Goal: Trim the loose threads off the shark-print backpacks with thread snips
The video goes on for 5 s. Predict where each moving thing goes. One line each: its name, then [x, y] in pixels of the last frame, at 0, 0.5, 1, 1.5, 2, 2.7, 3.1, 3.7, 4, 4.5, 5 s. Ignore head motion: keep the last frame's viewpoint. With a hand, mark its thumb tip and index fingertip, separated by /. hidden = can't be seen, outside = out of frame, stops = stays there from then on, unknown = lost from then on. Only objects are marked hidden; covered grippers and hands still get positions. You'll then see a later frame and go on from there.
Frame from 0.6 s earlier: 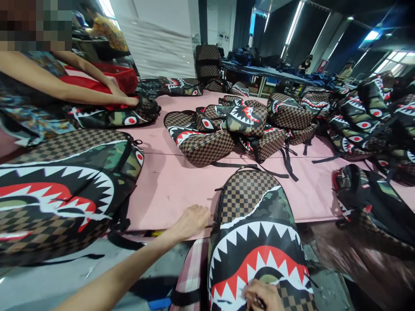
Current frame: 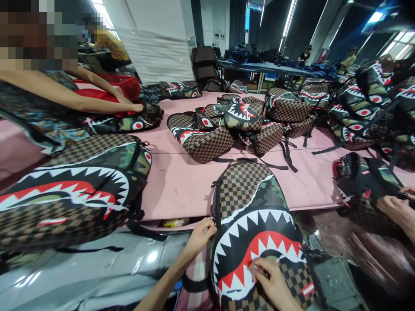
checkered camo shark-print backpack: [256, 238] [245, 269] [238, 273] [244, 254] [255, 238] [259, 238] [258, 228] [265, 229] [222, 230] [216, 260] [218, 266]
black thread snips: [265, 273] [276, 274] [256, 299] outside outside outside outside outside outside outside hidden
left hand: [216, 228]/[211, 236] [258, 268]/[249, 268] [232, 251]/[240, 242] outside/[239, 297] outside outside outside outside outside outside outside
right hand: [254, 265]/[252, 278] [269, 273]/[252, 262] [252, 309]/[254, 304] outside outside outside outside outside outside outside outside

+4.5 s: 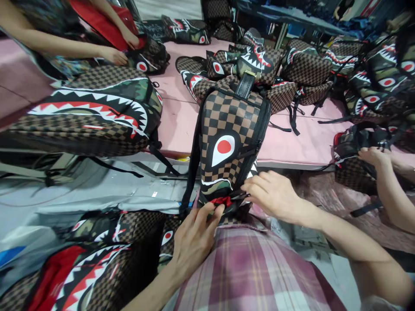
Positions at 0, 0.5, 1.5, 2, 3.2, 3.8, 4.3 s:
checkered camo shark-print backpack: [228, 151] [229, 159] [255, 163] stops
left hand: [207, 219]/[222, 208] [208, 227]/[220, 211] [239, 217]/[244, 207] [236, 217]/[243, 207] [238, 218]/[245, 207] stops
right hand: [245, 195]/[244, 189] [218, 196]/[225, 196] [243, 189]/[244, 189] [242, 189]/[242, 187] [248, 189]/[247, 188] stops

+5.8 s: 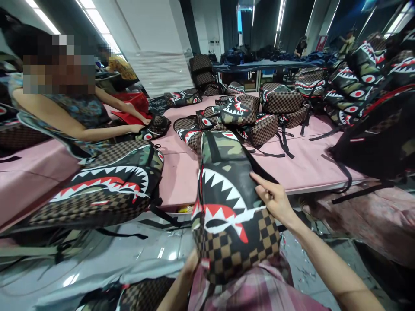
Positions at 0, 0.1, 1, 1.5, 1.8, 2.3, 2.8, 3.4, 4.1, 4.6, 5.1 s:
checkered camo shark-print backpack: [232, 203] [231, 211] [228, 227] [231, 220] [229, 215] [229, 199] [227, 202] [219, 201] [228, 193] [221, 212] [200, 160]
black thread snips: [267, 194] [253, 209] [212, 229] [217, 216] [240, 207] [255, 241] [252, 275] [243, 262] [253, 271] [228, 249] [244, 269]
right hand: [255, 190]/[248, 177] [250, 204]/[242, 188] [219, 216]/[216, 215] [219, 219]/[220, 215] [230, 217]/[226, 212] [258, 234]/[243, 231] [253, 253]/[254, 262] [243, 245]/[242, 248] [254, 248]/[245, 246] [231, 239]/[213, 228] [236, 270]/[221, 255]

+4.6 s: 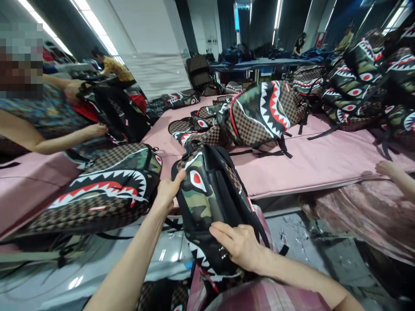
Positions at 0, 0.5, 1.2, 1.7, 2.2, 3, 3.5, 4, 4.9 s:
checkered camo shark-print backpack: [217, 216] [193, 167] [223, 172] [223, 174] [194, 174] [174, 174] [166, 192] [183, 191] [183, 194]
black thread snips: [224, 252] [236, 275] [250, 177] [271, 163] [250, 138] [213, 112] [229, 138] [244, 162] [239, 157]
right hand: [228, 242]/[209, 232] [227, 277]/[215, 262] [235, 176]/[232, 164] [268, 161]/[265, 163] [250, 138]/[246, 140] [203, 116]/[199, 119] [176, 227]/[166, 202] [234, 163]/[234, 141] [244, 156]/[245, 157]

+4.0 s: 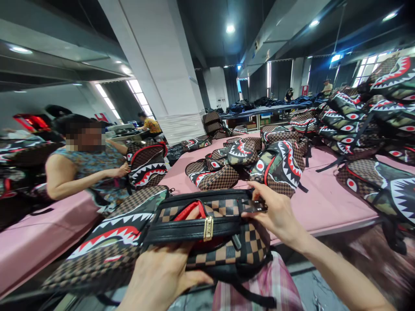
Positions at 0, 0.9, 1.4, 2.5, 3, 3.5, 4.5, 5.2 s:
black thread snips: [257, 206] [252, 201] [249, 200] [247, 193] [250, 195] [254, 198] stops
right hand: [248, 207]/[247, 188] [256, 200]/[257, 200] [254, 202]/[255, 200] [250, 187]/[254, 190] [256, 197]/[256, 192] [259, 201]/[261, 196] [258, 201]/[260, 196] [261, 197]/[260, 197]

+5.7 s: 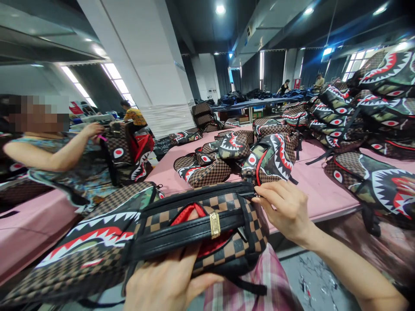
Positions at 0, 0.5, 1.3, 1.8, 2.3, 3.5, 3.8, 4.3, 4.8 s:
checkered camo shark-print backpack: [201, 233] [194, 229] [205, 220] [206, 221] [189, 223] [183, 217] [185, 218] [178, 224] [194, 213]
black thread snips: [252, 194] [247, 195] [238, 187] [231, 186] [232, 195] [185, 167] [186, 174] [175, 165] [192, 156]
left hand: [206, 267]/[200, 237] [204, 242]/[219, 227] [211, 183]/[208, 190] [214, 175]/[209, 183] [163, 126]/[188, 142] [203, 211]/[193, 198] [209, 212]/[194, 209] [197, 252]/[191, 242] [199, 198]/[194, 207]
right hand: [257, 196]/[255, 192] [240, 197]/[241, 188] [233, 190]/[234, 181] [234, 188]/[233, 185] [215, 201]/[219, 180] [179, 179]/[175, 182] [178, 175]/[178, 178] [168, 171]/[181, 176] [182, 161]/[193, 166]

